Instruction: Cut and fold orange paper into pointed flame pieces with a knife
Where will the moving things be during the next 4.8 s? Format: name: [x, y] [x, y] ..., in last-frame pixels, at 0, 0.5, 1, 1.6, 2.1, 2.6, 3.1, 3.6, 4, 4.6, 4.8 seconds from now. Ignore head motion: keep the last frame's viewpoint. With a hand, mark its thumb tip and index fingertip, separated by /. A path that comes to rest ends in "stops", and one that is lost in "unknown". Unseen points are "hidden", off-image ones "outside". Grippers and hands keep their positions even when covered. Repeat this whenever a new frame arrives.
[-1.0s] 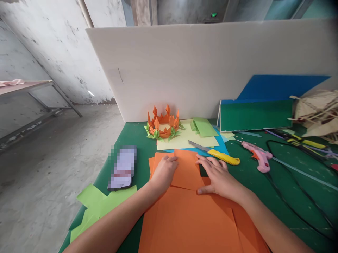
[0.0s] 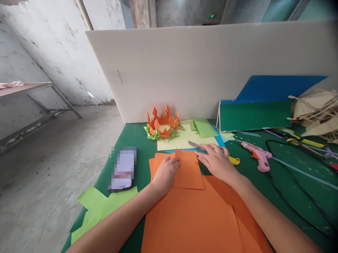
yellow-handled knife: [212, 152] [212, 153] [221, 154] [222, 157] [213, 165] [206, 163] [208, 161] [210, 161] [209, 160] stops
small folded orange paper: [187, 170] [185, 165] [186, 161] [190, 168] [184, 164] [188, 167] [187, 171] stops
left hand: [174, 169]/[180, 170] [172, 161]/[182, 161] [181, 168]/[178, 171] [181, 162]/[171, 172] [184, 165]/[183, 171] [186, 172]/[186, 159] [186, 175]/[189, 162] [187, 176]/[189, 164] [187, 176]/[192, 164] stops
right hand: [201, 156]/[196, 155] [222, 159]/[217, 150] [233, 158]/[221, 151] [234, 161]/[222, 157] [225, 166]/[210, 158] [215, 166]/[203, 158] [217, 163]/[206, 157] [218, 163]/[207, 158] [217, 162]/[205, 158] [216, 160]/[205, 157] [213, 160]/[202, 156]

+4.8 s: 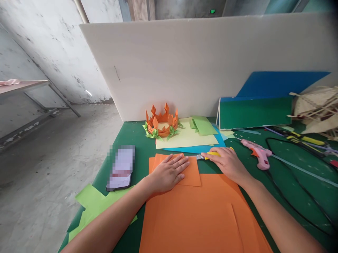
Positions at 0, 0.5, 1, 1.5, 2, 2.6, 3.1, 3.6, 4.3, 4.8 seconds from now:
yellow-handled knife: [206, 156] [198, 154] [186, 152] [187, 147] [207, 144] [207, 148] stops
small folded orange paper: [185, 171] [184, 171] [183, 172] [182, 172] [182, 173] [181, 171] [181, 168] [177, 175] [187, 167] [200, 183]
stack of small orange sheets: [154, 163] [154, 163] [154, 163] [154, 163] [154, 163] [163, 173] [168, 175] [165, 185] [179, 170] [201, 203]
left hand: [185, 175]/[192, 162] [185, 176]/[192, 162] [184, 176]/[192, 163] [184, 176]/[188, 163] [185, 177]/[181, 154] [185, 178]/[178, 154] [174, 158]/[175, 156] [181, 183]/[176, 156] [180, 152]/[170, 142] [193, 176]/[188, 165]
right hand: [212, 158]/[201, 154] [202, 155]/[192, 152] [190, 152]/[180, 151] [192, 148]/[183, 143] [205, 149]/[197, 142] [185, 167]/[180, 153] [190, 160]/[191, 141] [183, 176]/[185, 148] [204, 157]/[202, 146] [203, 163]/[202, 163]

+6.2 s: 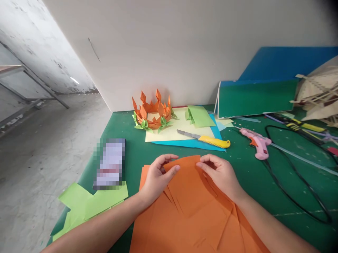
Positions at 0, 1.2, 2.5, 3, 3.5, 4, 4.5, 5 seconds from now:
small folded orange paper: [189, 177] [190, 177] [192, 163] [191, 167] [193, 166] [188, 158] [192, 166] [193, 167]
left hand: [178, 166]/[177, 159] [184, 173]/[183, 166] [181, 170]/[184, 158] [181, 172]/[184, 163] [189, 181]/[191, 171] [176, 164]/[172, 154] [183, 171]/[182, 169] [180, 167]/[179, 168]
right hand: [196, 162]/[200, 167] [198, 162]/[197, 155] [197, 164]/[199, 169] [201, 181]/[195, 186] [193, 169]/[195, 173] [202, 165]/[212, 167] [190, 170]/[188, 165] [189, 170]/[192, 175]

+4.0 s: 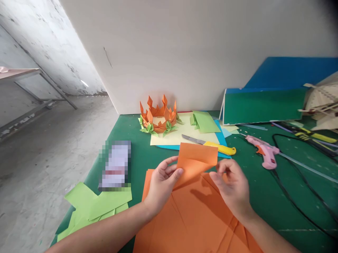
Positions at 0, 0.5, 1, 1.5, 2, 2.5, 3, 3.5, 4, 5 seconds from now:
small folded orange paper: [194, 163] [199, 171] [199, 173] [199, 172] [200, 173] [203, 184] [198, 186] [202, 178] stops
left hand: [183, 168]/[178, 159] [190, 176]/[188, 174] [187, 171]/[185, 173] [188, 171]/[186, 175] [188, 171]/[186, 175] [195, 185]/[195, 191] [196, 187]/[199, 192] [190, 177]/[188, 175] [187, 170]/[183, 168] [183, 168]/[178, 166]
right hand: [209, 171]/[219, 173] [197, 175]/[194, 171] [195, 176]/[198, 180] [196, 176]/[195, 177] [196, 176]/[195, 177] [205, 181]/[204, 167] [201, 185]/[199, 185] [213, 171]/[212, 173] [214, 171]/[214, 173] [212, 170]/[211, 168]

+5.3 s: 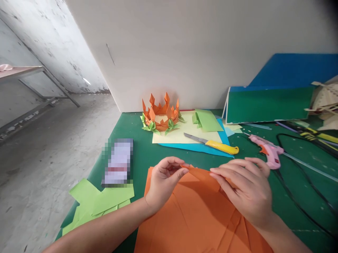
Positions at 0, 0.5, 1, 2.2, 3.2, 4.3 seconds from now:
small folded orange paper: [203, 175] [202, 171] [207, 169] [203, 189] [204, 192] [204, 191]
left hand: [189, 169]/[183, 165] [189, 170]/[185, 168] [189, 172]/[185, 174] [183, 176]/[186, 181] [187, 209]/[195, 189] [185, 213]/[195, 189]
right hand: [215, 171]/[213, 173] [217, 172]/[215, 176] [220, 172]/[215, 175] [206, 176]/[206, 180] stops

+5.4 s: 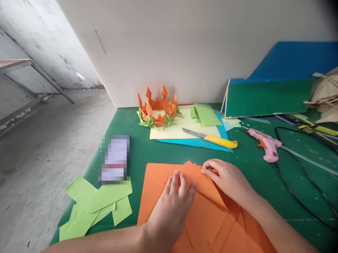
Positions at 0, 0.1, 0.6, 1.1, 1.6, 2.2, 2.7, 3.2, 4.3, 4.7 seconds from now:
small folded orange paper: [203, 186] [203, 186] [203, 186] [203, 185] [204, 185] [202, 186] [202, 186] [201, 185] [196, 184] [199, 184]
left hand: [185, 207]/[193, 183] [185, 206]/[193, 183] [182, 206]/[188, 184] [183, 198]/[186, 196] [183, 203]/[191, 192] [193, 210]/[203, 196] [188, 192]/[185, 191] [177, 199]/[178, 198] [184, 199]/[186, 196] [185, 196]/[192, 188]
right hand: [204, 168]/[205, 173] [204, 168]/[205, 173] [203, 169]/[206, 174] [203, 169]/[206, 173] [204, 168]/[205, 173] [204, 168]/[206, 173] [204, 168]/[207, 173] [204, 168]/[206, 173] [199, 185]/[204, 193] [211, 201]/[221, 205]

